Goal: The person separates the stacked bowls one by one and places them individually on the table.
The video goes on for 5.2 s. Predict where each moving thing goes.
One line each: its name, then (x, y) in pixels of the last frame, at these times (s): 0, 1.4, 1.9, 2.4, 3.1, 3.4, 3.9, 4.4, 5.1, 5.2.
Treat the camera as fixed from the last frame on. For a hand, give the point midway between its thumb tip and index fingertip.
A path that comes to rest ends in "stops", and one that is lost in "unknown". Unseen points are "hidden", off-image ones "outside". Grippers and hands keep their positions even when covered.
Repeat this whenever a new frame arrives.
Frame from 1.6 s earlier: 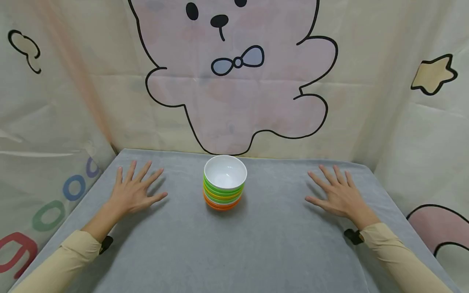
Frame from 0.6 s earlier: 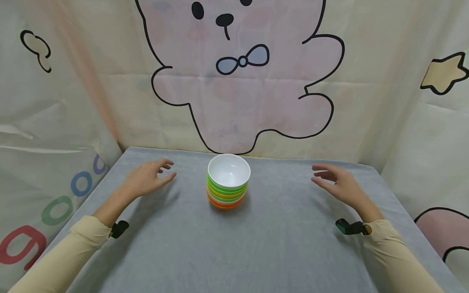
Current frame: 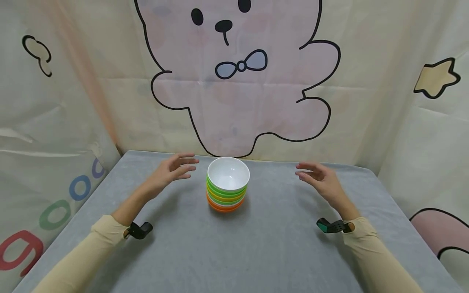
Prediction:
white bowl: (228, 175) (228, 175) (228, 175) (228, 175) (228, 175) (229, 175) (231, 172) (253, 155) (264, 160) (265, 160)
left hand: (195, 162) (226, 176) (225, 176) unknown
right hand: (303, 171) (261, 172) (255, 170) (243, 172) (234, 173) (234, 174) (237, 170) (259, 155) (271, 161) (272, 161)

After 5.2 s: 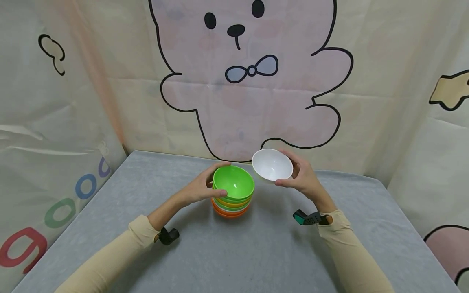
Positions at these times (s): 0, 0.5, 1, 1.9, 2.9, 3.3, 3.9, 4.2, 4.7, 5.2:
right hand: (280, 166) (279, 170) (274, 169) (276, 171) (293, 169) (293, 170) (292, 174) (289, 176) (283, 177) (271, 175)

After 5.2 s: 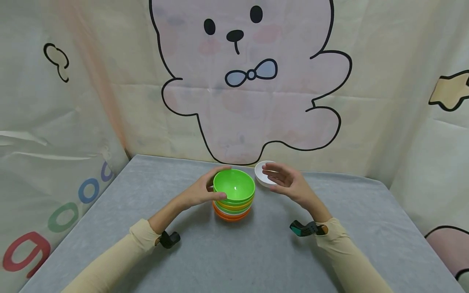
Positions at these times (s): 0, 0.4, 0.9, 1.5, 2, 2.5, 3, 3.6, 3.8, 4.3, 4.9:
green bowl: (234, 186) (234, 186) (234, 186) (234, 186) (235, 186) (235, 186) (235, 185) (239, 179) (244, 176) (258, 173) (275, 171)
right hand: (271, 178) (262, 179) (252, 181) (245, 183) (241, 184) (239, 185) (240, 183) (244, 177) (248, 175) (263, 172) (280, 171)

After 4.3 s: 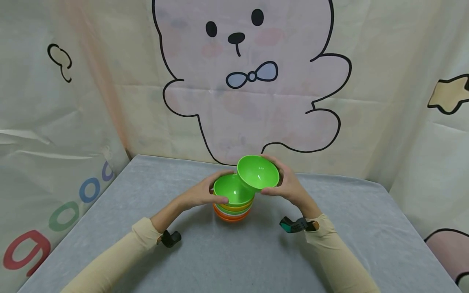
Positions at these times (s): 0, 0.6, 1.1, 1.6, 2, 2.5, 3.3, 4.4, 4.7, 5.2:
green bowl: (258, 173) (275, 173) (283, 175) (296, 179) (305, 181) (314, 184) stops
right hand: (263, 173) (280, 172) (288, 174) (302, 177) (311, 180) (319, 182) stops

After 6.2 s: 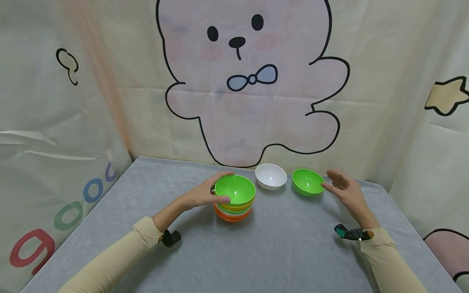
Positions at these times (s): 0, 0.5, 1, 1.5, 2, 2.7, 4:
right hand: (330, 178) (324, 175) (317, 177) (306, 179) (294, 180) (281, 181) (258, 184)

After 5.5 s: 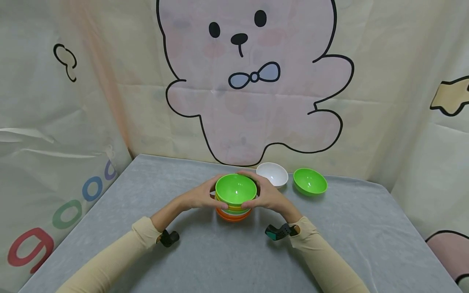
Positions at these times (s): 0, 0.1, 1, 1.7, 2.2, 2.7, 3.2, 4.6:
green bowl: (236, 190) (236, 189) (248, 180) (267, 179) (279, 185) (290, 188) (302, 189) (342, 188)
right hand: (241, 189) (241, 188) (254, 179) (273, 178) (285, 183) (297, 187) (308, 189) (349, 187)

